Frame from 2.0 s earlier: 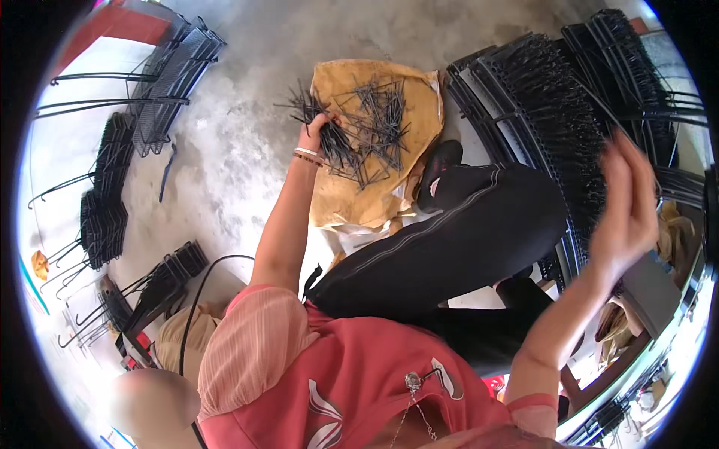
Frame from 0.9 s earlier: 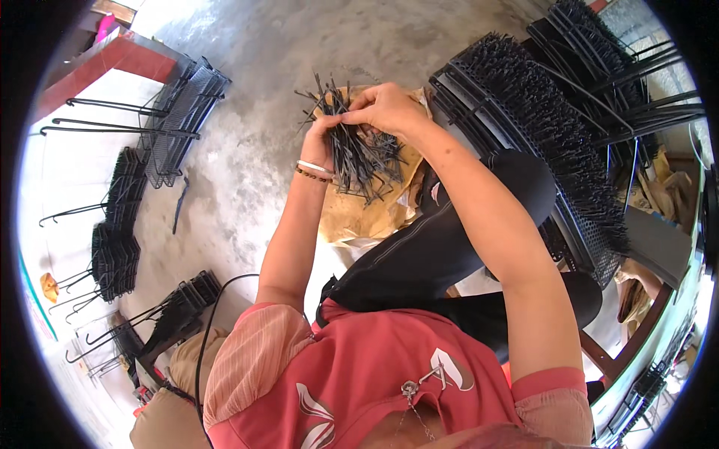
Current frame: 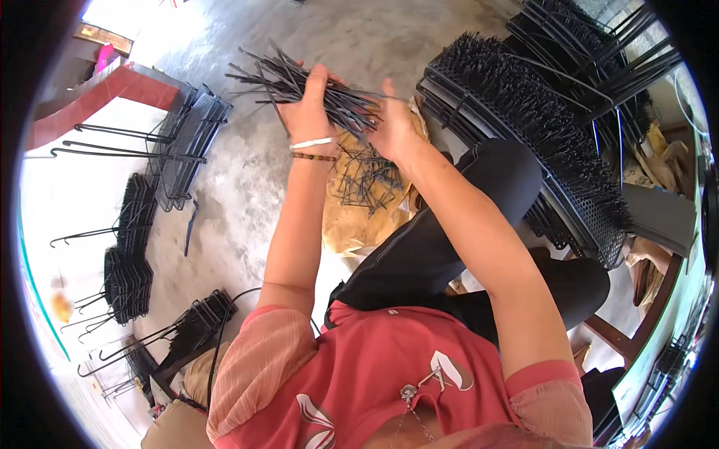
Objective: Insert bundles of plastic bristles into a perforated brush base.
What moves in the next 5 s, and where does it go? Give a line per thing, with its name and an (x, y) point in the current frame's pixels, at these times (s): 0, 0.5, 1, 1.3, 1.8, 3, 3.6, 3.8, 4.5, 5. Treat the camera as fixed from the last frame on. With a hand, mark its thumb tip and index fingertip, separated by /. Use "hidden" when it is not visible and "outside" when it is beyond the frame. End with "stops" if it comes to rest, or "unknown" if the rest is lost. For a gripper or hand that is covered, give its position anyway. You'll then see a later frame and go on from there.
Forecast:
bundle of black plastic bristles: (315, 93) (320, 99) (325, 88) (324, 95) (333, 89) (321, 87) (339, 160) (339, 163) (347, 166) (353, 160)
left hand: (324, 68)/(304, 62) (320, 71)/(310, 71) (337, 64)/(315, 54) (326, 74)/(307, 64) (355, 76)/(339, 70) (346, 70)/(327, 50) (359, 173)/(355, 159) (364, 171)/(363, 152) (355, 201)/(382, 172) (361, 190)/(381, 163)
right hand: (389, 77)/(360, 97) (379, 83)/(354, 96) (386, 81)/(355, 98) (384, 72)/(353, 83) (372, 85)/(360, 92) (378, 95)/(361, 109) (342, 159)/(357, 73) (327, 153)/(358, 69) (351, 95)/(332, 108) (358, 91)/(361, 88)

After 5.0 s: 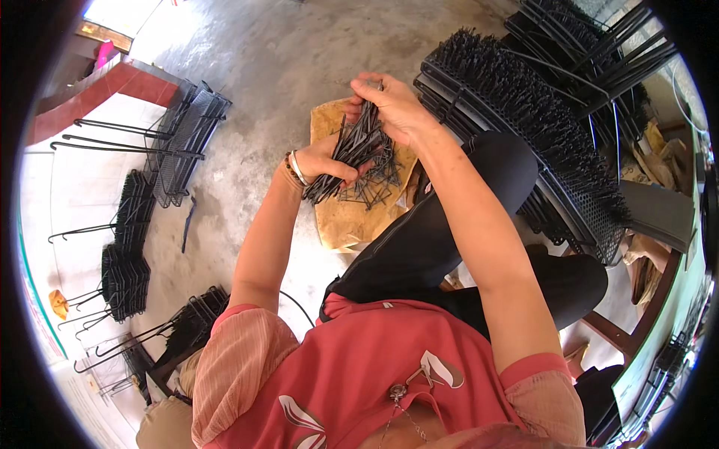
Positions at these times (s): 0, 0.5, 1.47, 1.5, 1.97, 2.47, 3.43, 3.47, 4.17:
bundle of black plastic bristles: (349, 150) (345, 138) (348, 153) (348, 153) (349, 157) (347, 153) (555, 239) (552, 239) (544, 244)
left hand: (357, 180)/(377, 155) (345, 167)/(376, 140) (350, 134)/(359, 130) (354, 131)/(364, 128) (364, 153)/(366, 146) (369, 157)/(371, 149) (564, 255)/(574, 237) (564, 255)/(573, 238) (557, 255)/(562, 245)
right hand: (355, 83)/(358, 81) (374, 64)/(365, 69) (363, 99)/(362, 100) (362, 100)/(361, 101) (375, 74)/(376, 74) (363, 89)/(363, 93) (628, 196)/(632, 190) (623, 194)/(628, 189) (603, 189)/(610, 184)

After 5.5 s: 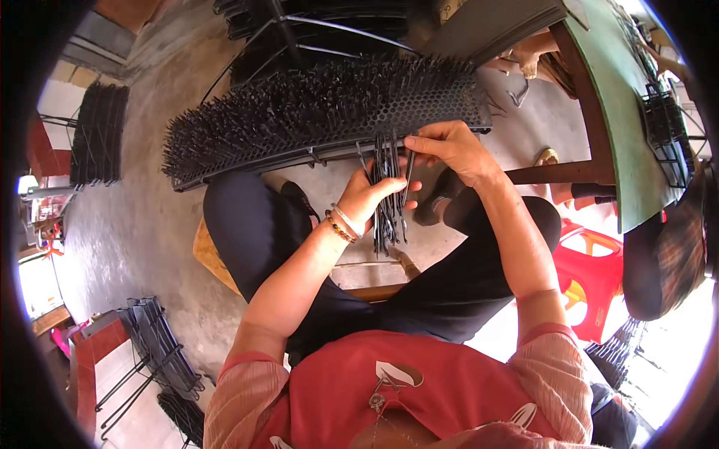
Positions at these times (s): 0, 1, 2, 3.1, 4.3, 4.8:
single black plastic bristle: (409, 168) (414, 76) hidden hidden hidden hidden
single black plastic bristle: hidden hidden hidden hidden (414, 159) (418, 137)
left hand: (405, 179)/(405, 166) (411, 192)/(413, 176) (409, 191)/(412, 175) (411, 196)/(415, 174) (407, 185)/(409, 167) (405, 181)/(408, 163)
right hand: (410, 139)/(412, 149) (421, 78)/(421, 66) (415, 82)/(416, 71) (416, 85)/(417, 71) (419, 81)/(420, 69) (422, 108)/(418, 104)

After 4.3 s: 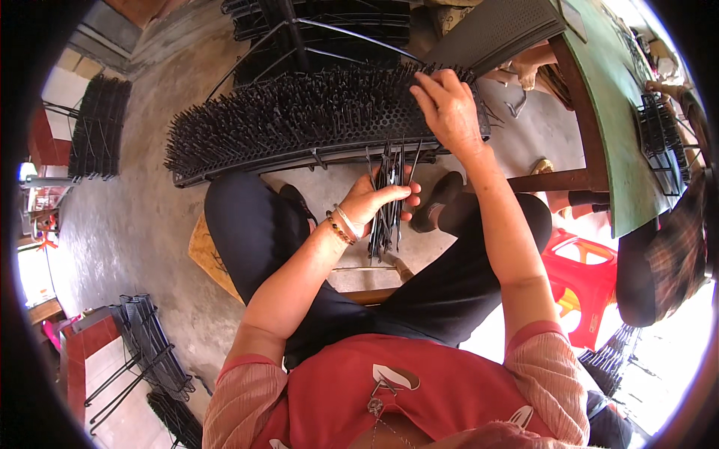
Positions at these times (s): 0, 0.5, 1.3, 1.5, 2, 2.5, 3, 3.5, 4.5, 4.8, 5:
single black plastic bristle: (415, 164) (419, 143) (400, 86) hidden hidden hidden hidden hidden hidden hidden hidden
single black plastic bristle: hidden hidden hidden hidden hidden (424, 129) (408, 166) (422, 79) (416, 88) hidden hidden
left hand: (407, 189)/(409, 171) (405, 185)/(409, 168) (406, 192)/(410, 182) (409, 196)/(413, 183) (412, 206)/(418, 184) (405, 197)/(414, 182) (404, 183)/(407, 184) (404, 188)/(409, 187) unknown
right hand: (422, 89)/(423, 77) (424, 115)/(419, 111) (405, 93)/(404, 77) (405, 93)/(406, 79) (397, 141)/(395, 148) (438, 87)/(431, 98) (410, 132)/(415, 141) (429, 77)/(428, 76) (421, 84)/(424, 80) stops

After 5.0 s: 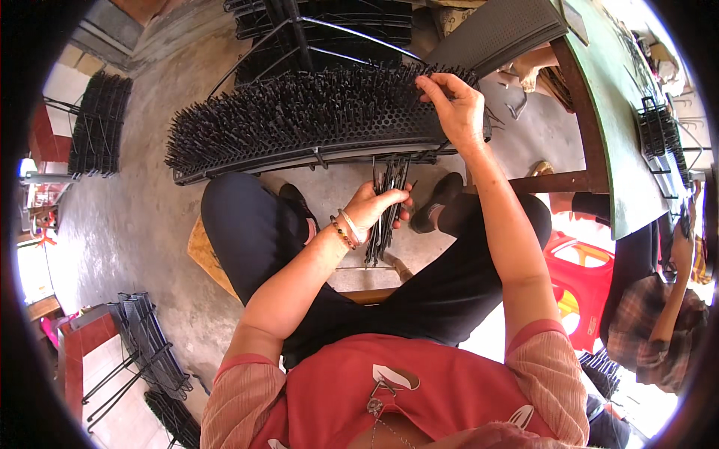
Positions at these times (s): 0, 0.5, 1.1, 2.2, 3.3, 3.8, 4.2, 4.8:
bundle of black plastic bristles: (386, 205) (386, 207) (387, 207) (379, 219) (376, 213) (366, 205) (377, 201) (375, 201)
single black plastic bristle: hidden hidden hidden (412, 196) (406, 176) (405, 155) hidden hidden
left hand: (405, 193)/(409, 189) (404, 194)/(409, 191) (408, 196)/(410, 194) (395, 208)/(396, 210) (403, 207)/(398, 200) (393, 192)/(390, 185) (398, 184)/(400, 183) (402, 182)/(396, 176)
right hand: (421, 84)/(425, 82) (413, 98)/(413, 83) (416, 92)/(412, 81) (407, 198)/(412, 200) (409, 179)/(409, 182) (409, 146)/(407, 124) (399, 98)/(400, 70) (397, 101)/(397, 79)

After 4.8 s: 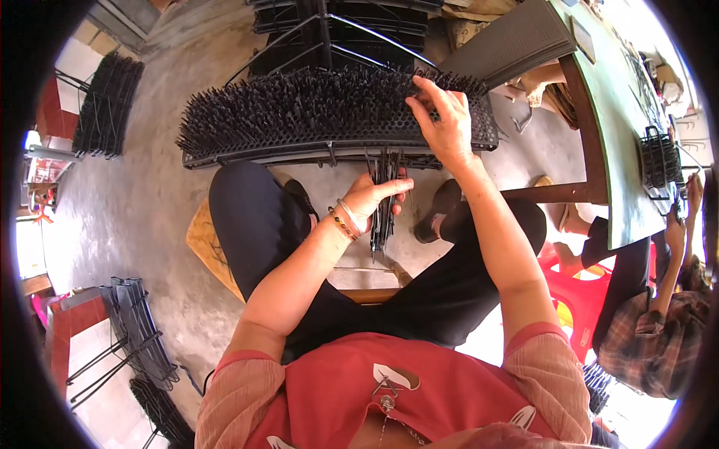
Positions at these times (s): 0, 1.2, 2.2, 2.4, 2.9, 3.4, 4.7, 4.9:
bundle of black plastic bristles: (383, 199) (378, 195) (388, 202) (383, 192) (386, 197) (387, 199) (379, 183) (372, 146)
left hand: (411, 182)/(405, 176) (398, 176)/(403, 172) (409, 187)/(415, 176) (405, 177)/(409, 164) (407, 180)/(412, 169) (407, 182)/(413, 166) (402, 171)/(403, 157) (403, 156)/(384, 115)
right hand: (412, 103)/(414, 82) (414, 186)/(400, 170) (419, 102)/(421, 86) (421, 102)/(422, 89) (421, 98)/(420, 91) (417, 99)/(415, 92) (429, 104)/(422, 100) (407, 144)/(376, 144)

